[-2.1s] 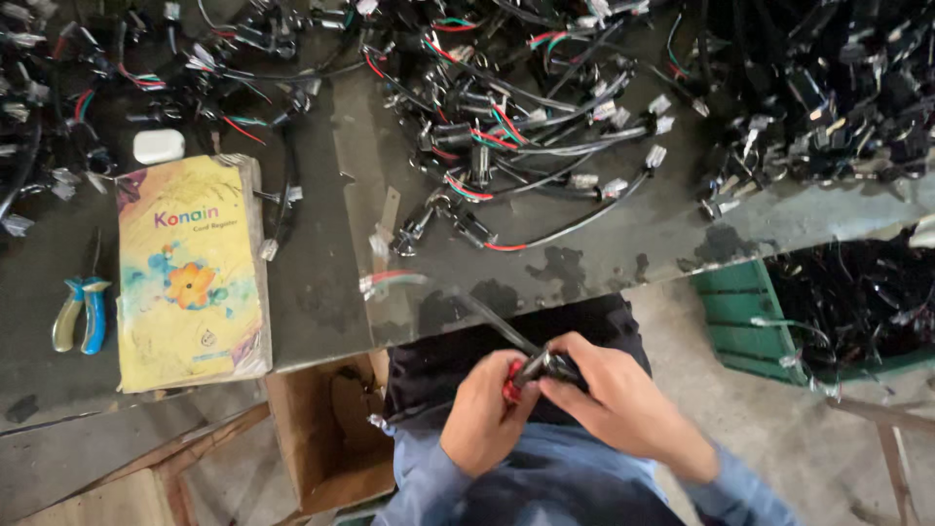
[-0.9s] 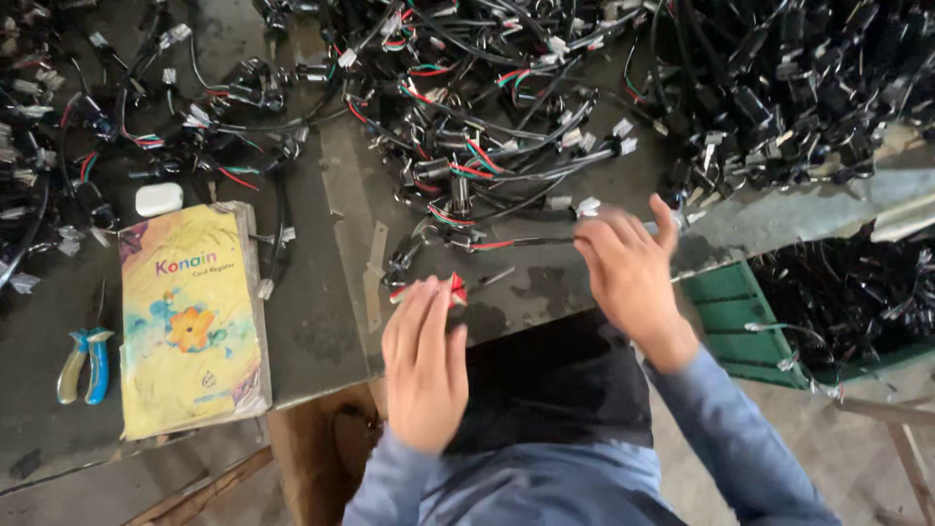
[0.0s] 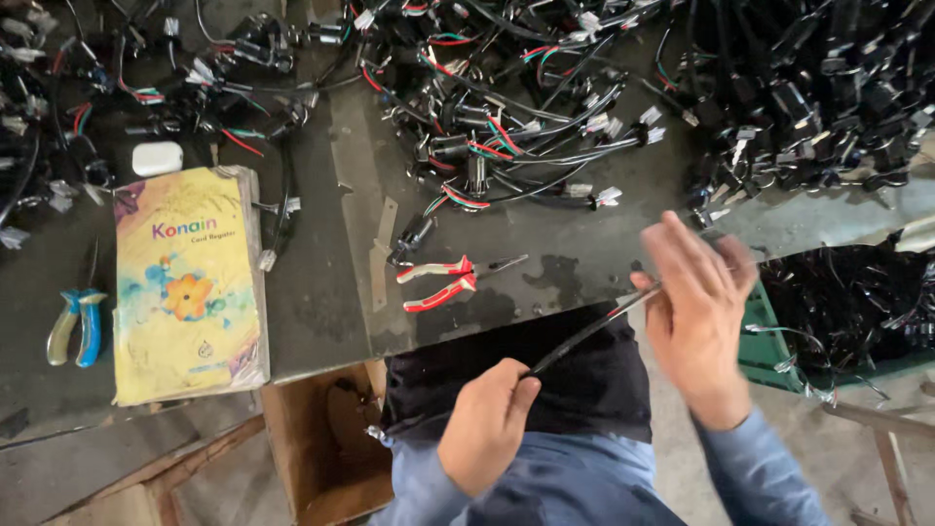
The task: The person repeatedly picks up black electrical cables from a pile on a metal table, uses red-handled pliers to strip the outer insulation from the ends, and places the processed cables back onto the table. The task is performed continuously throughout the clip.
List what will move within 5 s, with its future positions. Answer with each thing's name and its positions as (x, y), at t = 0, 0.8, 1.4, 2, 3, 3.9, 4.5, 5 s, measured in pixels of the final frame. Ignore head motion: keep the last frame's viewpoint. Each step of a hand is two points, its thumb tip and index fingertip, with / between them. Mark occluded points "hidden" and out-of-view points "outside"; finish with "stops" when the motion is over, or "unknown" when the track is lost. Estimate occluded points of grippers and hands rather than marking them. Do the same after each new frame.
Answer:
red-handled pliers: (462, 276) (462, 276) (462, 276) (462, 276) (462, 276) (524, 380) (499, 377) (509, 376)
black cable with key switch: (567, 346) (463, 345) (448, 288) (442, 293) (466, 325) (483, 325) (469, 295) (473, 299)
left hand: (533, 377)/(523, 381) (477, 361)/(477, 333) (497, 358)/(478, 329) (511, 368)/(492, 339) (522, 391)/(526, 376) (535, 390)/(528, 364) (508, 393)/(493, 375) (521, 390)/(504, 372)
right hand: (638, 290)/(645, 240) (523, 377)/(520, 348) (518, 383)/(519, 355) (520, 384)/(512, 350) (534, 392)/(536, 394) (564, 397)/(542, 356) (531, 365)/(526, 336) (531, 359)/(538, 324)

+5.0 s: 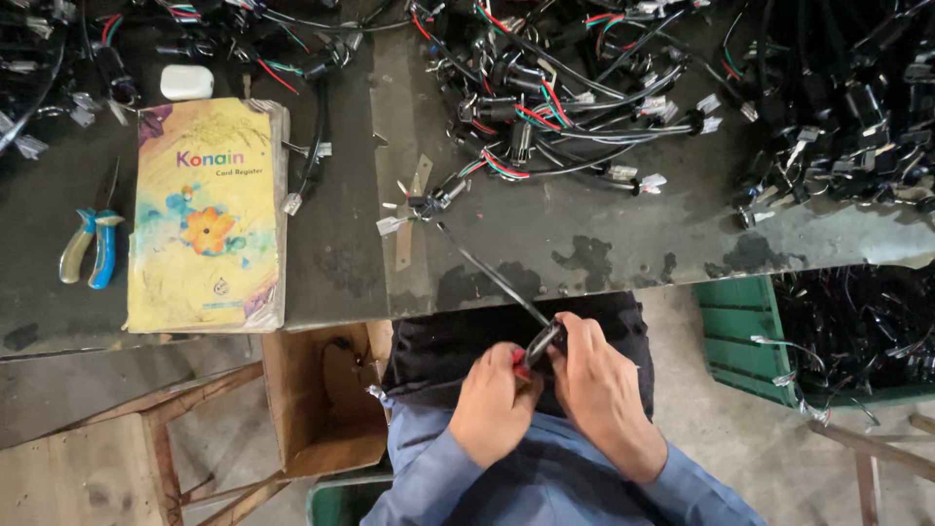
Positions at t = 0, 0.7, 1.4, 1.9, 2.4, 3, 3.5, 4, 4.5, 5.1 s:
red-handled pliers: (524, 361) (509, 343) (555, 208) (555, 208) (555, 208) (555, 208) (555, 208) (513, 303) (513, 331) (525, 346)
black cable with key switch: (497, 279) (634, 237) hidden hidden hidden hidden hidden hidden hidden hidden
black cable with key switch: hidden hidden (662, 222) (589, 342) (458, 297) (491, 285) (519, 245) (576, 224) (562, 240) (543, 248)
left hand: (533, 376)/(518, 357) (519, 343)/(503, 326) (574, 255)/(584, 233) (560, 365)/(556, 360) (467, 320)/(490, 329) (529, 345)/(522, 319) (541, 281)/(527, 234) (511, 331)/(507, 306) (490, 334)/(485, 320) (515, 352)/(498, 340)
right hand: (551, 347)/(562, 312) (701, 270)/(679, 270) (622, 310)/(624, 284) (645, 274)/(615, 287) (527, 375)/(529, 354) (544, 365)/(540, 330) (550, 350)/(556, 322) (590, 327)/(575, 309) (550, 362)/(571, 310) (567, 362)/(575, 358)

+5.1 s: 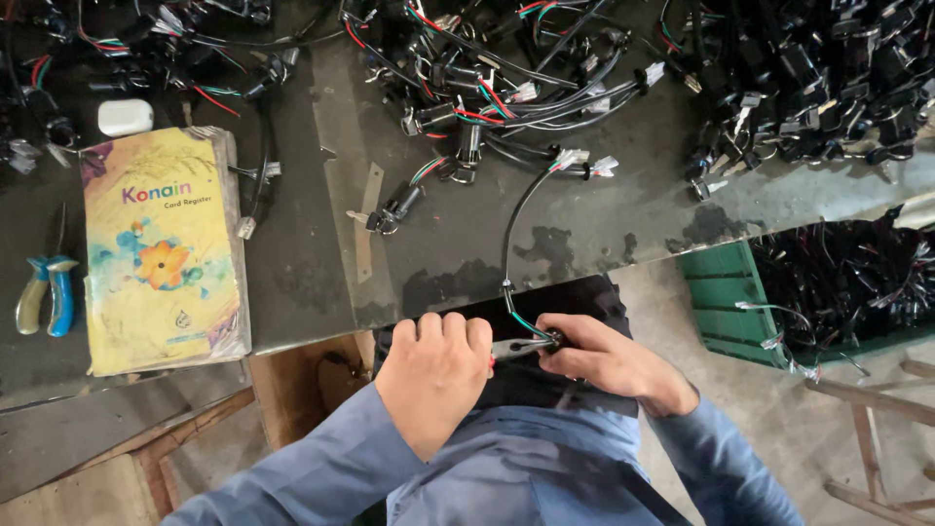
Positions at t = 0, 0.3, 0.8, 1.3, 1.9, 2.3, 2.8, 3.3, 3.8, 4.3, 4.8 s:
red-handled pliers: (491, 352) (479, 338) (376, 248) (376, 248) (376, 248) (376, 248) (376, 248) (376, 248) (498, 394) (515, 365) (509, 369)
black cable with key switch: (507, 251) (517, 232) (465, 291) (434, 323) (440, 304) (475, 290) (446, 322) (477, 290) (507, 283) (492, 273) (483, 282)
left hand: (485, 358)/(465, 348) (458, 336)/(448, 327) (462, 298)/(490, 288) (502, 354)/(497, 314) (509, 363)/(491, 327) (511, 366)/(494, 334) (515, 368)/(521, 347) (485, 351)/(462, 312) (520, 414)/(508, 399) (520, 385)/(513, 357) (517, 382)/(502, 368)
right hand: (540, 362)/(548, 357) (533, 342)/(542, 312) (540, 383)/(518, 357) (541, 373)/(518, 357) (528, 377)/(508, 361) (520, 372)/(511, 342) (523, 368)/(530, 352) (540, 360)/(531, 356) (555, 366)/(544, 335) (548, 354)/(545, 315) (550, 350)/(547, 317)

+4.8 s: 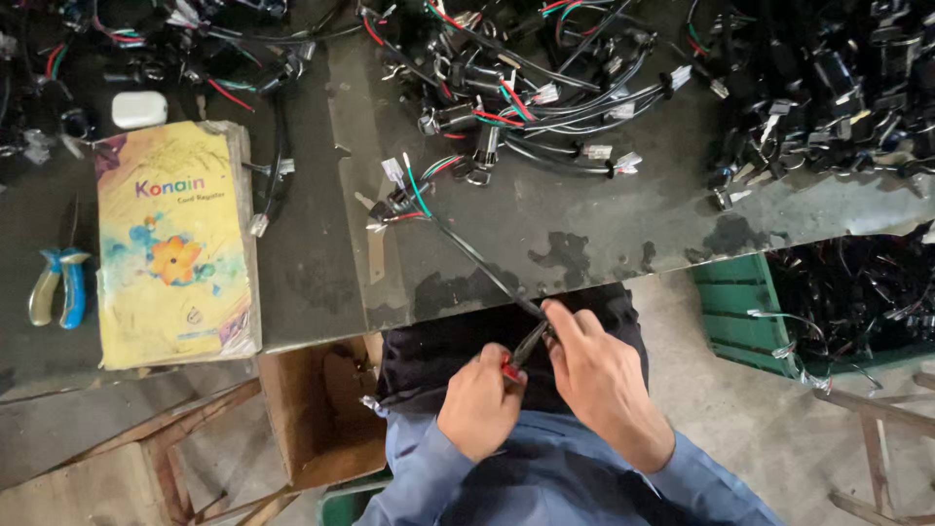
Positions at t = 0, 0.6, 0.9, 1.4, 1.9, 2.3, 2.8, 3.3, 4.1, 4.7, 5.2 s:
red-handled pliers: (514, 364) (528, 380) (516, 373) (499, 209) (499, 209) (499, 209) (499, 209) (499, 209) (499, 209) (499, 209) (489, 285)
black cable with key switch: (491, 275) (466, 377) (487, 290) (648, 195) (898, 47) stops
black cable with key switch: hidden hidden hidden (558, 115) (623, 257) (573, 341) (435, 291) (441, 283) (444, 334) (469, 357) (537, 277)
left hand: (521, 376)/(506, 361) (546, 364)/(531, 350) (519, 380)/(505, 365) (558, 162)/(558, 119) (561, 310)/(570, 307) (556, 357)/(551, 347) (426, 315)/(460, 318) (511, 341)/(499, 321) (536, 386)/(539, 362) (536, 395)/(538, 386) (496, 292)/(481, 279)
right hand: (557, 346)/(555, 312) (580, 437)/(576, 402) (526, 360)/(542, 334) (613, 320)/(646, 298) (675, 286)/(654, 249) (632, 270)/(599, 287) (516, 361)/(512, 338) (515, 356)/(513, 321) (531, 381)/(533, 359) (548, 406)/(544, 403) (568, 361)/(567, 337)

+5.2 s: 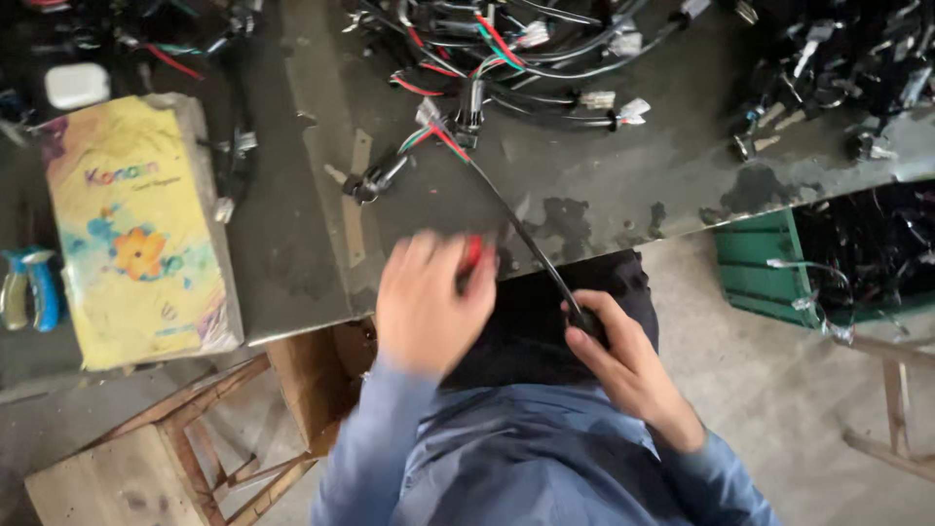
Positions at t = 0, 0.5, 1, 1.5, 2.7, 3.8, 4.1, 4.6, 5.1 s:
red-handled pliers: (472, 259) (544, 355) (510, 362) (521, 355) (510, 181) stops
black cable with key switch: (532, 245) (502, 284) (493, 260) (488, 259) hidden hidden hidden hidden hidden
black cable with key switch: hidden hidden hidden hidden hidden (539, 336) (536, 371) (465, 331) (462, 289)
left hand: (486, 264)/(469, 252) (553, 368)/(550, 343) (518, 379)/(505, 357) (536, 368)/(521, 349) (536, 168)/(499, 98) (527, 369)/(545, 369) (539, 397)/(542, 379) (452, 368)/(479, 385) (489, 368)/(487, 339)
right hand: (567, 333)/(566, 307) (571, 377)/(553, 332) (545, 354)/(539, 322) (542, 348)/(554, 319) (652, 304)/(662, 274) (536, 396)/(516, 348) (557, 346)/(536, 341) (500, 417)/(504, 382) (521, 391)/(519, 364)

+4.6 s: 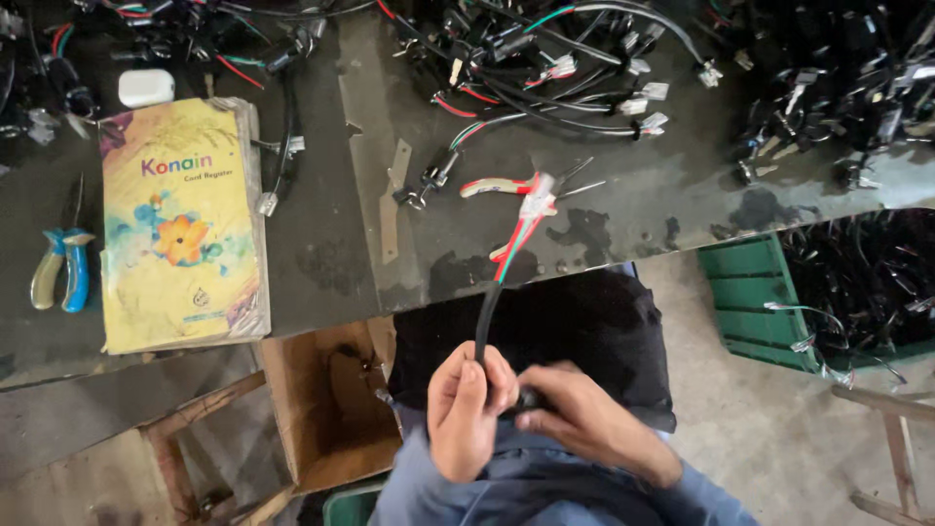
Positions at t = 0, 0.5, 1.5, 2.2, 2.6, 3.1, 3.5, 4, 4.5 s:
red-handled pliers: (532, 197) (532, 197) (532, 197) (532, 197) (532, 197) (523, 196) (516, 397) (524, 365) (526, 376)
black cable with key switch: (482, 336) (478, 296) (457, 304) (458, 366) (463, 353) (566, 218) (506, 285) (541, 264) (512, 280)
left hand: (471, 369)/(496, 389) (509, 368)/(506, 341) (518, 379)/(500, 350) (546, 392)/(548, 368) (538, 398)/(546, 376) (545, 220)/(510, 164) (531, 406)/(524, 384) (540, 384)/(529, 354) (533, 382)/(516, 366)
right hand: (516, 421)/(517, 389) (534, 398)/(530, 374) (526, 399)/(524, 359) (542, 396)/(547, 373) (550, 397)/(544, 388) (575, 320)/(575, 293) (566, 376)/(555, 338) (570, 355)/(566, 314) (562, 358)/(556, 329)

